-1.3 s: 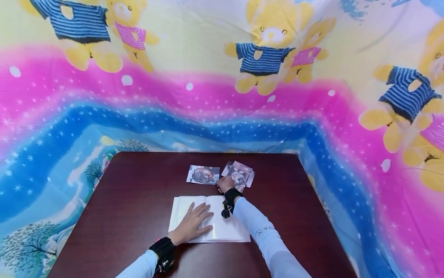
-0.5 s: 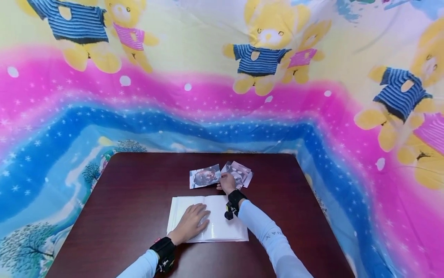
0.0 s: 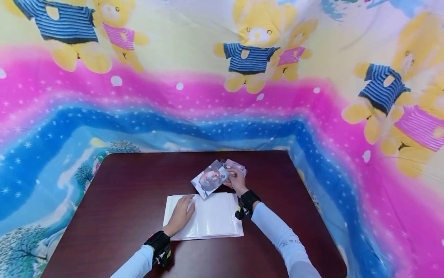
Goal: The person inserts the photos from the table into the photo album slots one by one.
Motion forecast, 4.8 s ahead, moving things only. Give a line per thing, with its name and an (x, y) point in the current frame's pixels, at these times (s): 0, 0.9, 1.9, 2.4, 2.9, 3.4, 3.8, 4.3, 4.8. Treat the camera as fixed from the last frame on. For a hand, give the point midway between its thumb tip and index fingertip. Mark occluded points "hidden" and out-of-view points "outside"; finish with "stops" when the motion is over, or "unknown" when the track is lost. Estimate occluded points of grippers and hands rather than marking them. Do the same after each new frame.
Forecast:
photo of a gray animal with red accents: (210, 179) (209, 202) (216, 181) (215, 172) (215, 171) (216, 178) (214, 181) (212, 181) (213, 190)
left hand: (194, 200) (199, 199) (204, 201) (213, 204) (215, 208) (214, 208) (215, 208) (220, 221) (220, 227)
right hand: (228, 173) (220, 189) (226, 178) (226, 171) (226, 174) (225, 176) (223, 176) (219, 169) (216, 178)

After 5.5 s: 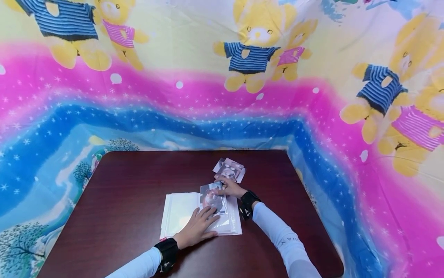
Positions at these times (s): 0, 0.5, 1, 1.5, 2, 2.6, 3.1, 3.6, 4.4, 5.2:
pinkish photo of a gray and white kitten: (230, 171) (230, 171) (230, 171) (230, 171) (230, 171) (230, 171) (230, 171) (230, 171) (230, 171) (220, 166)
left hand: (219, 225) (219, 225) (218, 215) (189, 192) (173, 199) (171, 204) (177, 201) (202, 203) (198, 206) (200, 209)
right hand: (216, 187) (217, 192) (217, 186) (197, 203) (194, 210) (199, 209) (220, 196) (234, 186) (234, 186) (238, 171)

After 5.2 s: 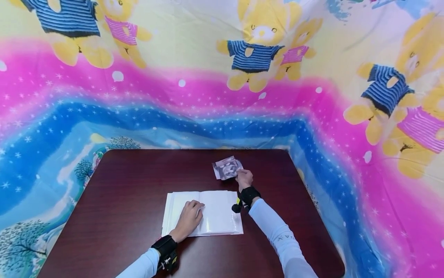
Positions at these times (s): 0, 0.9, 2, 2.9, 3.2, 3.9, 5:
pinkish photo of a gray and white kitten: (229, 168) (219, 184) (213, 205) (214, 184) (221, 171) (219, 168) (215, 179)
left hand: (202, 208) (195, 194) (201, 208) (202, 195) (207, 203) (216, 208) (216, 208)
right hand: (239, 171) (233, 174) (224, 190) (222, 186) (231, 177) (227, 174) (221, 179)

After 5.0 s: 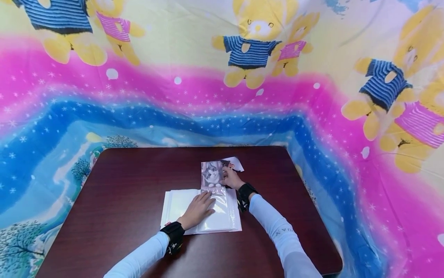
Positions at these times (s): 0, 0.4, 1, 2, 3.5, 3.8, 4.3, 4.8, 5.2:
pinkish photo of a gray and white kitten: (213, 177) (212, 179) (213, 182) (213, 201) hidden hidden hidden hidden hidden
photo of a dark cat in an orange hat: (232, 164) (232, 164) (232, 164) (232, 164) (232, 164) (232, 164) (232, 164) (226, 164) (221, 161)
left hand: (214, 206) (218, 212) (218, 223) (218, 224) (173, 196) (171, 200) (179, 198) (209, 213) (209, 215)
right hand: (219, 177) (217, 165) (221, 167) (219, 183) (196, 202) (203, 199) (231, 177) (244, 169) (240, 170)

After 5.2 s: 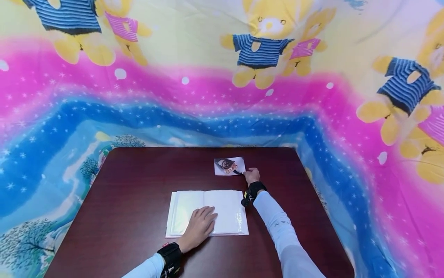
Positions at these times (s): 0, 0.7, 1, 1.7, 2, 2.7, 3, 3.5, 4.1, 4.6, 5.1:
photo of a dark cat in an orange hat: (230, 166) (230, 167) (229, 171) (223, 192) (220, 200) (222, 190) (227, 175) (224, 170) (224, 171) (223, 175) (221, 179)
left hand: (215, 218) (216, 219) (216, 219) (207, 204) (207, 203) (208, 198) (213, 203) (222, 207) stops
right hand: (247, 171) (247, 170) (246, 169) (238, 179) (232, 182) (232, 183) (237, 172) (235, 168) (235, 169) (235, 172) (230, 170)

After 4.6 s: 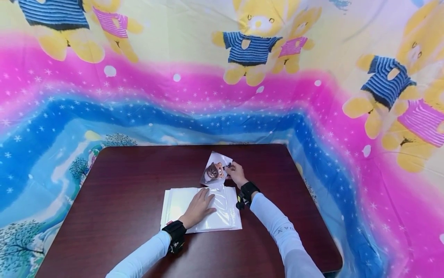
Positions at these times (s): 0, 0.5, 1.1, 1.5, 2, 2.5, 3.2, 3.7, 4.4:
photo of a dark cat in an orange hat: (216, 171) (214, 176) (213, 183) (213, 189) (214, 196) (214, 201) (213, 205) stops
left hand: (215, 203) (215, 203) (214, 203) (214, 202) (215, 202) (215, 202) (201, 202) (168, 205) (165, 201)
right hand: (228, 169) (223, 167) (215, 169) (216, 174) (215, 180) (215, 184) (219, 191) (226, 200) (225, 200)

